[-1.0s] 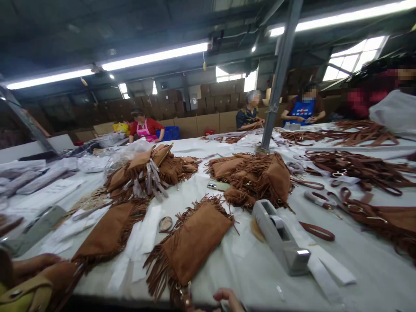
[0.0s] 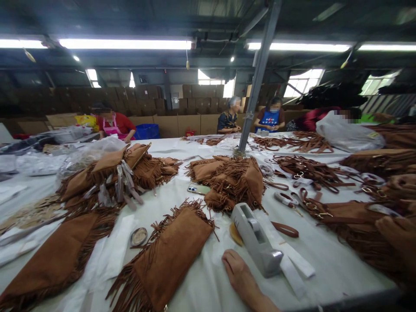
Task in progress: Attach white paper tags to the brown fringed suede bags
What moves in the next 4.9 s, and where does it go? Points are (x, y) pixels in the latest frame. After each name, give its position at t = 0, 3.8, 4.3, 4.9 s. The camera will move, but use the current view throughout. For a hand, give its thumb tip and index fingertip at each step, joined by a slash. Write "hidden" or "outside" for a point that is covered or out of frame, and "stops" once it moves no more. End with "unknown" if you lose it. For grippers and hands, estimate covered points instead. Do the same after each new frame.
right hand: (225, 258)/(221, 262) outside outside outside

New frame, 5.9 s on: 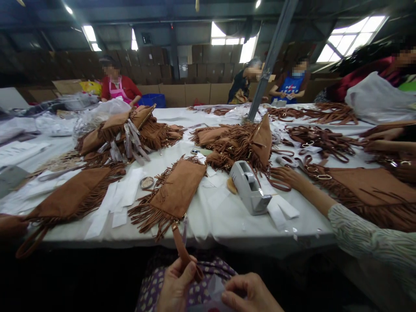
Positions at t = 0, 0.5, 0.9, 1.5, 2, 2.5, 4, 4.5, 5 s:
brown fringed suede bag with wrist strap: (179, 188) (177, 187) (177, 188) (176, 187) (175, 187) (176, 188) (174, 189) (174, 187) (170, 189)
translucent white paper sleeve: (216, 295) (209, 287) (209, 282) (207, 286) (200, 283) (200, 281) (165, 282) hidden hidden
left hand: (196, 263)/(195, 261) (198, 260)/(197, 258) (199, 260)/(199, 261) (186, 275)/(189, 272) (188, 281)/(192, 280) (183, 261)/(183, 264) unknown
right hand: (222, 292)/(225, 304) (213, 282)/(217, 295) (213, 281)/(216, 294) (210, 277)/(214, 296) (202, 271)/(206, 290) (200, 276)/(210, 296) (164, 286)/(163, 287) (170, 240)/(166, 254) (148, 234)/(152, 241)

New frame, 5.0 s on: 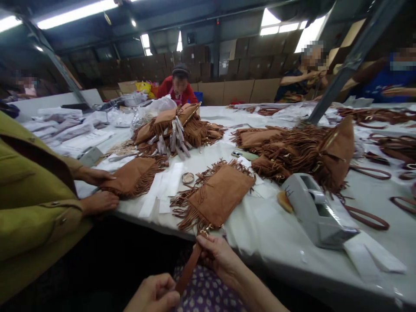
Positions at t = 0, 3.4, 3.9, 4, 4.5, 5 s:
brown fringed suede bag with wrist strap: (220, 195) (223, 200) (222, 204) stops
translucent white paper sleeve: hidden hidden (201, 267) (202, 267) (206, 264) (214, 266)
right hand: (197, 237)/(199, 244) (208, 239)/(211, 245) (209, 244)/(208, 256) (215, 241)/(209, 257) (214, 241)/(216, 257) (223, 251)/(216, 254)

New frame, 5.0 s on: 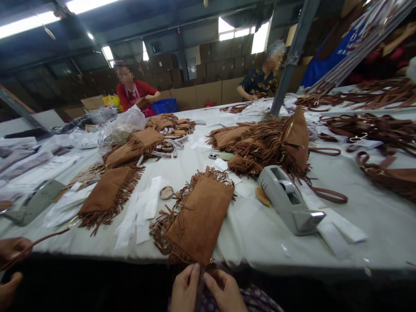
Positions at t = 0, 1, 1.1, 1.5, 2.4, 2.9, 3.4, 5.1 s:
translucent white paper sleeve: (200, 290) (188, 308) (188, 305) outside outside (189, 294) (189, 288) outside
left hand: (201, 262)/(205, 277) (195, 265)/(200, 277) (196, 268)/(200, 282) (195, 273)/(196, 284) (196, 279)/(197, 278) (189, 259)/(192, 267) (191, 269)/(198, 273) (152, 301)/(165, 298)
right hand: (205, 270)/(201, 274) (197, 266)/(198, 278) (197, 266)/(199, 280) (192, 270)/(196, 284) (196, 266)/(197, 278) (195, 268)/(196, 275) (191, 264)/(191, 278) (191, 262)/(200, 285)

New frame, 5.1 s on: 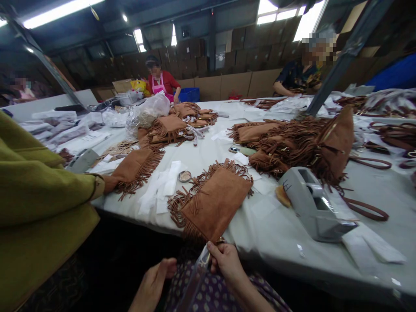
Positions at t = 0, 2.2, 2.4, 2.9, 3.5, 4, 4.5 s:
translucent white paper sleeve: (196, 277) (204, 259) (205, 258) (205, 258) stops
left hand: (171, 261)/(180, 264) (208, 254)/(209, 265) (208, 254)/(211, 253) (206, 255)/(209, 248) (204, 255)/(205, 243) (204, 248)/(206, 246) (208, 244)/(211, 247)
right hand: (207, 240)/(213, 261) (295, 258)/(293, 266) (233, 256)/(232, 267) (209, 247)/(209, 261) (209, 245)/(210, 257) (209, 247)/(209, 236) (213, 245)/(214, 235)

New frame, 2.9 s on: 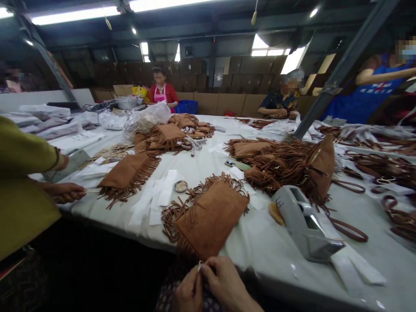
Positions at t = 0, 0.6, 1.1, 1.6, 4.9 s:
left hand: (200, 273)/(202, 265) (198, 272)/(198, 259) (198, 264)/(199, 262) (203, 260)/(205, 263) unknown
right hand: (204, 264)/(203, 279) (204, 261)/(204, 275) (204, 263)/(204, 251) (208, 261)/(209, 250) (242, 248)/(235, 238)

